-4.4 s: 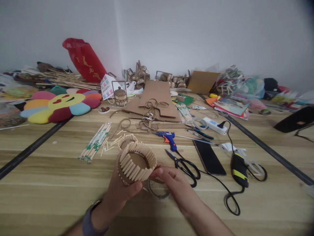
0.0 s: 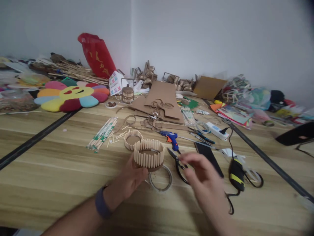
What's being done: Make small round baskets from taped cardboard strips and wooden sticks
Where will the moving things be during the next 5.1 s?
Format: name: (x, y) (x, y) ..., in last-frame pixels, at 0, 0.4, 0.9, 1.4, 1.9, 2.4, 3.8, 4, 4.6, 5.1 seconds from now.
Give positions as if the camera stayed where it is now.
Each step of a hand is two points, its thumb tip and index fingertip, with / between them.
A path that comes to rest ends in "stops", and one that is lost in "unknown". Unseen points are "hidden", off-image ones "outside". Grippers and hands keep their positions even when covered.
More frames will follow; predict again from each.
round basket of wooden sticks: (149, 155) (157, 159) (159, 165) (154, 143) (148, 138) stops
long brown cardboard strip: hidden hidden hidden hidden hidden (175, 126) (158, 202) (160, 203) outside (172, 230)
left hand: (150, 170)/(151, 146) (156, 175)/(156, 151) (151, 167)/(158, 154) (141, 154)/(141, 143) (140, 154)/(142, 143) (146, 159)/(149, 151) (120, 190)/(123, 188) (120, 195)/(125, 191) (130, 211)/(136, 206) (138, 206)/(140, 208)

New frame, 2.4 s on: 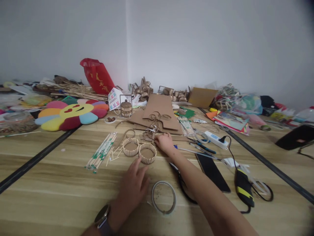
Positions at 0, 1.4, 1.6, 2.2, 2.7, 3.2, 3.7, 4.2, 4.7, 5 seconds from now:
long brown cardboard strip: (174, 138) (162, 230) (165, 230) outside outside outside outside outside (206, 223) (207, 227)
roll of white double-sided tape: (163, 197) (163, 197) (163, 197) (163, 197) (163, 197) (163, 197) (163, 195) (163, 194) (160, 206) (159, 209)
left hand: (147, 177)/(149, 167) (120, 217)/(123, 214) (121, 223)/(125, 218) outside (141, 235)/outside (143, 234)/outside (143, 234)/outside outside/(145, 233) outside/(146, 232) (142, 231)/(144, 230)
right hand: (153, 139)/(155, 137) (208, 229)/outside (212, 227)/(212, 233) (162, 219)/(163, 214) (166, 215)/(166, 217) (167, 209)/(163, 214) (174, 194)/(169, 196) (164, 206)/(166, 205) (157, 222)/(157, 223) (153, 225)/(155, 229)

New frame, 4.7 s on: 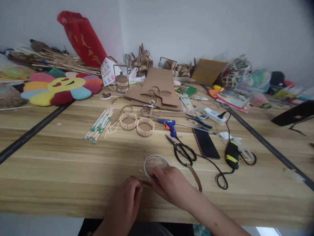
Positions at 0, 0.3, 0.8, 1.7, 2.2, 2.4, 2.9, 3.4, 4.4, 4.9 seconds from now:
long brown cardboard strip: (196, 180) (196, 182) (168, 190) (151, 188) (168, 173) (174, 168) (155, 178) (140, 181) (199, 173) (197, 174)
roll of white double-sided tape: (156, 167) (155, 169) (186, 166) (174, 215) (169, 214) (170, 219) (182, 205) (181, 208) (168, 207) (164, 199)
left hand: (141, 188)/(143, 186) (140, 185)/(141, 184) (142, 201)/(145, 189) (128, 195)/(131, 190) unknown
right hand: (153, 179)/(153, 180) (150, 181)/(151, 184) (183, 165)/(180, 170) (159, 198)/(159, 201) (151, 200)/(148, 199) (154, 207)/(152, 209) (160, 189)/(165, 187) (158, 190)/(164, 188) (149, 187)/(152, 190) (146, 185)/(148, 188)

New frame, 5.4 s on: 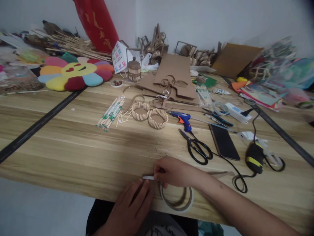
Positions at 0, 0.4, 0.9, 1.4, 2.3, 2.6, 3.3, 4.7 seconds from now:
long brown cardboard strip: (215, 174) (215, 174) (213, 174) (214, 174) (157, 175) (155, 174) hidden (181, 178)
roll of white double-sided tape: (176, 195) (176, 193) (176, 193) (175, 192) (179, 189) (179, 190) (179, 193) (187, 203)
left hand: (147, 204)/(152, 191) (145, 204)/(151, 191) (146, 203)/(152, 192) (149, 204)/(149, 198) (152, 203)/(150, 195) (154, 206)/(151, 195) unknown
right hand: (157, 178)/(158, 183) (158, 177)/(160, 186) (157, 177)/(158, 186) (157, 177)/(159, 186) (163, 173)/(170, 181) (163, 176)/(169, 182) (164, 179)/(166, 183) (186, 205)/(177, 203)

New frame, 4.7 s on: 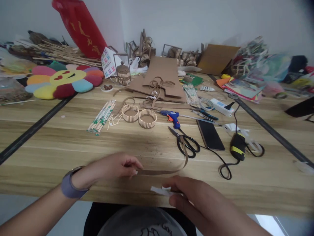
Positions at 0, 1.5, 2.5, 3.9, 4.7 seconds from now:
long brown cardboard strip: (169, 172) (167, 150) (137, 157) (155, 168) (137, 171)
roll of white double-sided tape: (173, 193) (165, 201) (170, 203) (191, 186) (166, 180)
left hand: (136, 174)/(138, 173) (143, 194)/(140, 202) (117, 164)/(119, 169) (131, 173)/(137, 177) (125, 191)/(137, 181)
right hand: (171, 195)/(164, 194) (157, 192)/(153, 194) (161, 191)/(160, 194) (176, 173)/(175, 178) (153, 171)/(156, 175)

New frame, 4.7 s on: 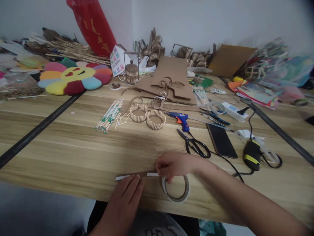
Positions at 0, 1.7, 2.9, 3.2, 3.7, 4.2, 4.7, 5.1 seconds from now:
long brown cardboard strip: (145, 173) (144, 173) (152, 173) (153, 174) (172, 163) (175, 170) (156, 150) (160, 174)
roll of white double-sided tape: (175, 186) (174, 185) (174, 190) (174, 194) (161, 184) (180, 181) (188, 167) (194, 156)
left hand: (131, 192)/(143, 183) (141, 188)/(145, 176) unknown
right hand: (161, 174)/(164, 179) (158, 172)/(157, 173) (158, 175)/(156, 180) (159, 178)/(156, 183) (159, 174)/(153, 181) (171, 191)/(155, 177) unknown

